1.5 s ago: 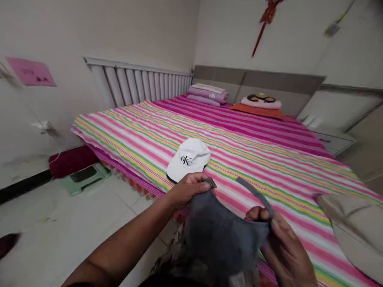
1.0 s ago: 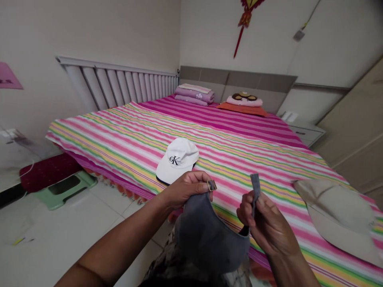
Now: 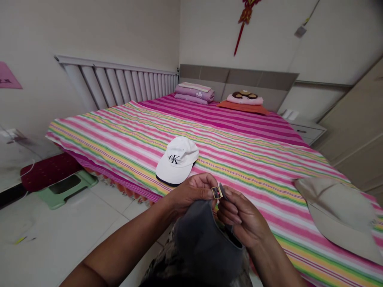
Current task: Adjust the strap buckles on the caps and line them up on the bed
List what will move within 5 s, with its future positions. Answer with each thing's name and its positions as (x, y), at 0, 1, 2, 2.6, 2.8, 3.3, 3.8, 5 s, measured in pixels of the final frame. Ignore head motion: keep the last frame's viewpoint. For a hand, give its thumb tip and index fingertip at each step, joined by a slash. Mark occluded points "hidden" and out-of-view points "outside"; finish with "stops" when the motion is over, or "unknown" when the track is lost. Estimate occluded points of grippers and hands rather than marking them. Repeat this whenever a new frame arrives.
gray baseball cap with white lettering: (208, 241) (204, 244) (203, 248) (205, 252) stops
left hand: (216, 193)/(216, 190) (217, 199)/(217, 194) (208, 200)/(215, 192) (211, 209)/(212, 204) (212, 208)/(214, 204) (213, 208)/(214, 212) (216, 210)/(217, 214) (221, 210)/(215, 207)
right hand: (224, 188)/(229, 200) (220, 194)/(220, 203) (221, 205)/(221, 211) (214, 207)/(218, 214) (218, 206)/(221, 211) (225, 199)/(220, 201) (222, 202)/(223, 215) (224, 205)/(233, 208)

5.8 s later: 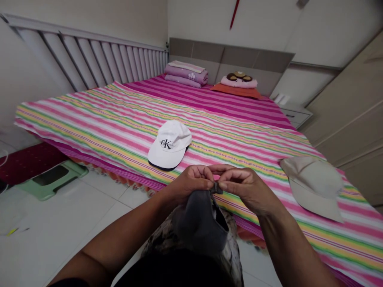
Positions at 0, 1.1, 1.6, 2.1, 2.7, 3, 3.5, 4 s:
gray baseball cap with white lettering: (200, 223) (212, 244) (213, 253) (210, 249) (210, 250) (212, 246) (208, 251) (208, 251)
left hand: (215, 185)/(211, 183) (222, 195)/(217, 189) (226, 200)/(219, 194) (226, 206)/(220, 198) (225, 202)/(218, 196) (223, 198)/(217, 192) stops
right hand: (220, 183)/(220, 185) (233, 192)/(230, 187) (233, 200)/(233, 205) (225, 202)/(232, 207) (228, 201)/(230, 203) (228, 203)/(217, 190) (228, 207)/(226, 212) (229, 199)/(227, 211)

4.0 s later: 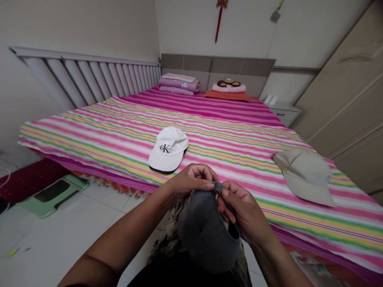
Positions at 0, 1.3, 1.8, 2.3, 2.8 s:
gray baseball cap with white lettering: (206, 231) (211, 241) (214, 240) (213, 234) (201, 226)
left hand: (215, 187)/(210, 183) (218, 190)/(215, 191) (215, 194)/(215, 198) (221, 201)/(216, 194) (214, 181)/(210, 181)
right hand: (222, 187)/(221, 198) (223, 204)/(220, 188) (225, 201)/(226, 192) (229, 196)/(224, 184) (215, 218)/(216, 183)

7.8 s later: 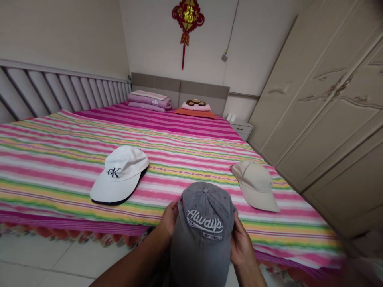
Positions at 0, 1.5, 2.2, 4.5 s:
gray baseball cap with white lettering: (204, 230) (220, 182) stops
white CK baseball cap: (120, 173) (120, 173) (120, 173) (129, 153)
left hand: (184, 197)/(193, 195) (210, 176)/(210, 175) (188, 266)/(192, 255) (117, 185)/(117, 172)
right hand: (231, 210)/(223, 207) (237, 186)/(235, 184) (181, 262)/(167, 256) (171, 245)/(164, 242)

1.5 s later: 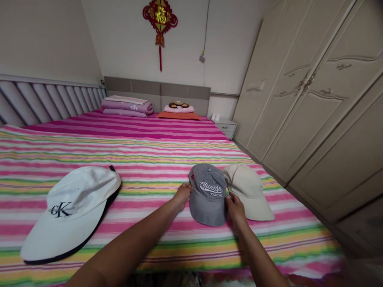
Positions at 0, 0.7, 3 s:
white CK baseball cap: (73, 209) (73, 209) (79, 181)
left hand: (196, 188)/(196, 188) outside (50, 239)/(57, 214)
right hand: (226, 195)/(225, 192) outside outside

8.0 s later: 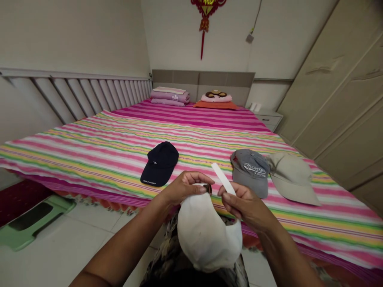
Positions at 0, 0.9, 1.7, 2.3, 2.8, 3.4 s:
left hand: (207, 191)/(211, 182) (204, 184)/(206, 175) (203, 183)/(205, 175) (210, 192)/(212, 181) (210, 192)/(209, 178) (211, 196)/(210, 186)
right hand: (222, 193)/(221, 195) (226, 185)/(228, 198) (219, 187)/(224, 198) (213, 188)/(220, 199) (215, 190)/(221, 201) (216, 193)/(218, 194)

